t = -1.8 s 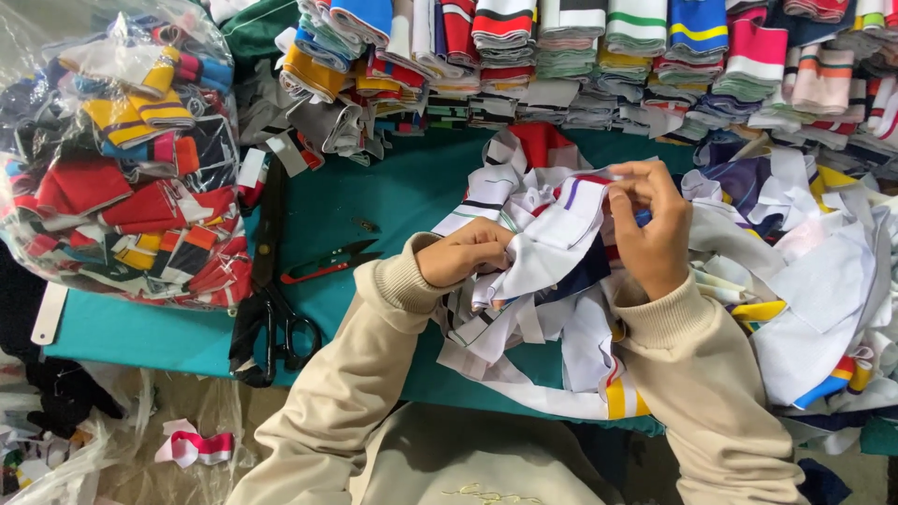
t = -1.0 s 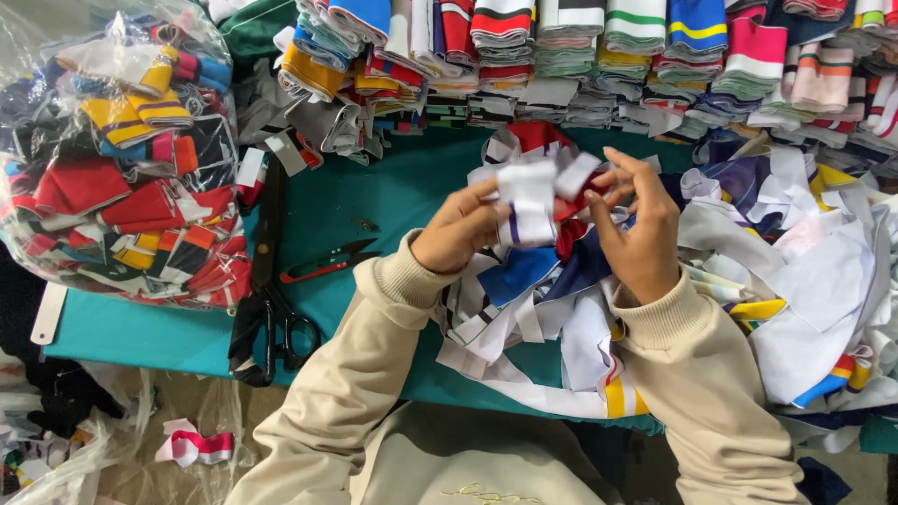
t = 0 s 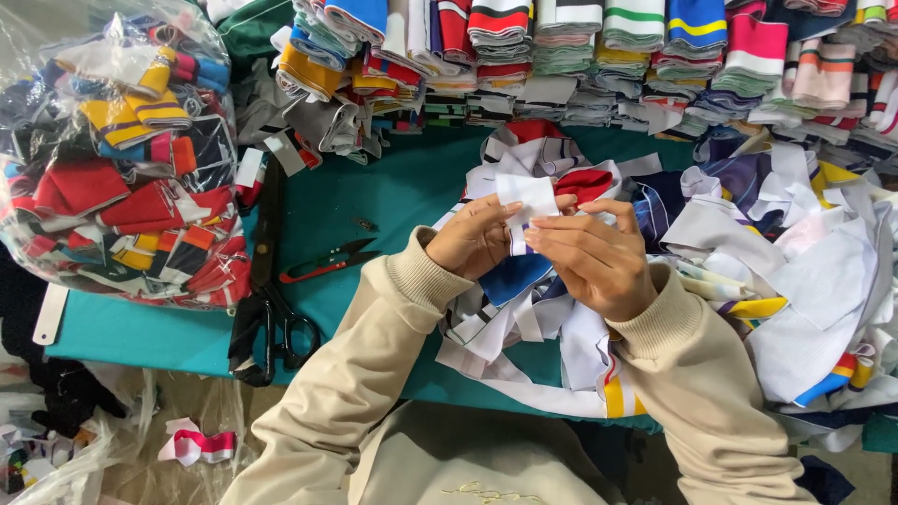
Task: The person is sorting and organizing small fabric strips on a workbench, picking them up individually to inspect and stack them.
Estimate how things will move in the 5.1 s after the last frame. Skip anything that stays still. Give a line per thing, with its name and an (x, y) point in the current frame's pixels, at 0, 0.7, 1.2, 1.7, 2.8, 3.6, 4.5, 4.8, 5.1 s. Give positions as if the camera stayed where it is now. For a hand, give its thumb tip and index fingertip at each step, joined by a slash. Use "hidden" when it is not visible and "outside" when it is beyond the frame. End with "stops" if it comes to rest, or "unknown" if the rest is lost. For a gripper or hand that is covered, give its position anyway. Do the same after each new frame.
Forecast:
bundle of white fabric strips with purple stripes: (528, 210) (524, 205) (521, 203) (526, 215) (516, 196) (530, 201) (522, 197) (535, 200) (536, 209)
left hand: (511, 208)/(529, 190) (517, 202)/(528, 178) (510, 203)/(521, 181) (520, 205)/(537, 187) (505, 190)/(518, 169) (513, 195)/(528, 172) (511, 200)/(518, 169) (522, 204)/(533, 175) (516, 203)/(527, 182)
right hand: (538, 242)/(526, 245) (556, 213)/(572, 186) (565, 211)/(561, 196) (533, 245)/(527, 248) (521, 235)/(534, 176) (547, 223)/(544, 207) (543, 220)/(538, 188) (546, 231)/(536, 222) (559, 225)/(553, 219)

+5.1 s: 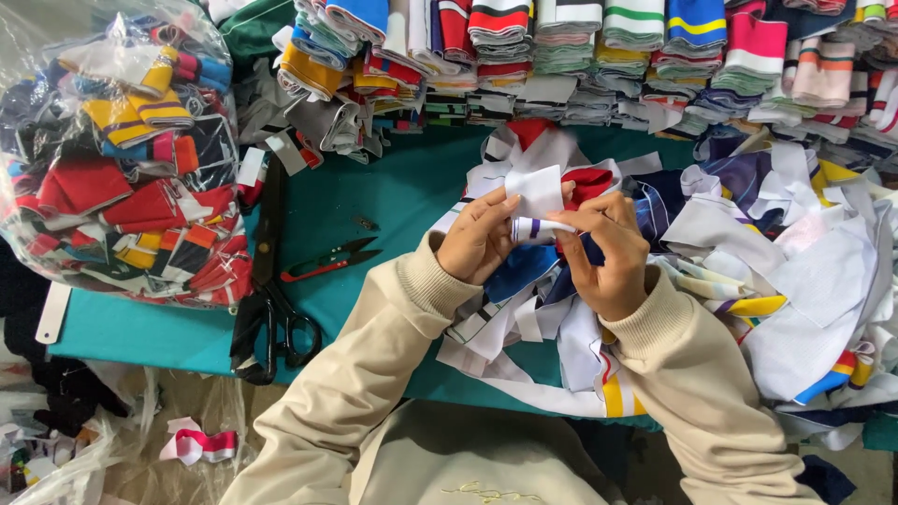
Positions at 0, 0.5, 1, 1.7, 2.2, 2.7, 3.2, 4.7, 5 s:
bundle of white fabric strips with purple stripes: (537, 208) (535, 197) (533, 199) (532, 213) (514, 197) (526, 212) (534, 215) (544, 210) (547, 209)
left hand: (517, 202)/(528, 181) (520, 204)/(530, 173) (517, 203)/(530, 173) (518, 199)/(538, 184) (509, 182)/(525, 164) (518, 201)/(533, 189) (516, 197)/(537, 186) (543, 226)/(525, 149) (537, 216)/(524, 142)
right hand: (560, 223)/(554, 218) (575, 206)/(590, 164) (548, 221)/(526, 217) (544, 224)/(534, 216) (543, 226)/(554, 175) (538, 228)/(524, 224) (548, 218)/(540, 202) (550, 214)/(558, 188) (540, 226)/(572, 165)

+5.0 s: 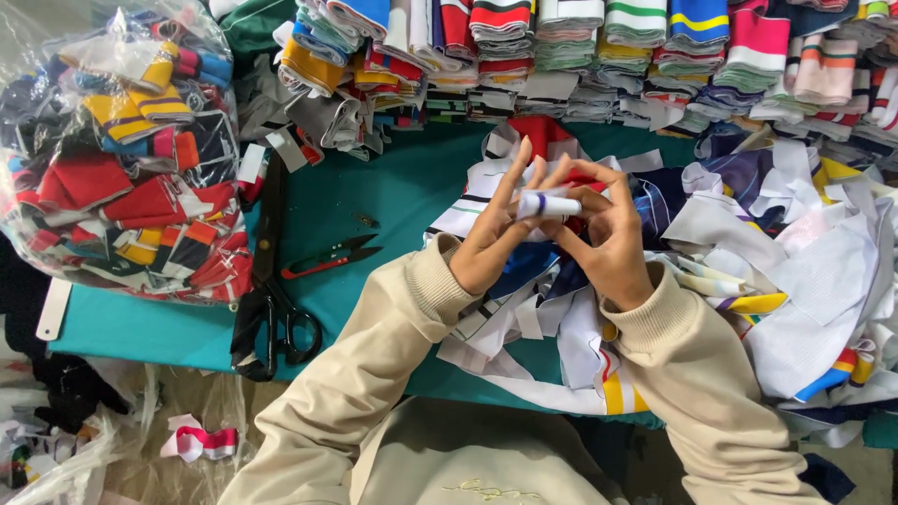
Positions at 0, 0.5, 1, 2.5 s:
bundle of white fabric strips with purple stripes: (547, 206) (548, 216) (551, 212) outside
left hand: (537, 214)/(524, 139) (515, 219)/(540, 187) (552, 222)/(551, 199) (472, 170)/(486, 159)
right hand: (540, 223)/(572, 162) (541, 218)/(548, 195) (551, 218)/(557, 193) outside

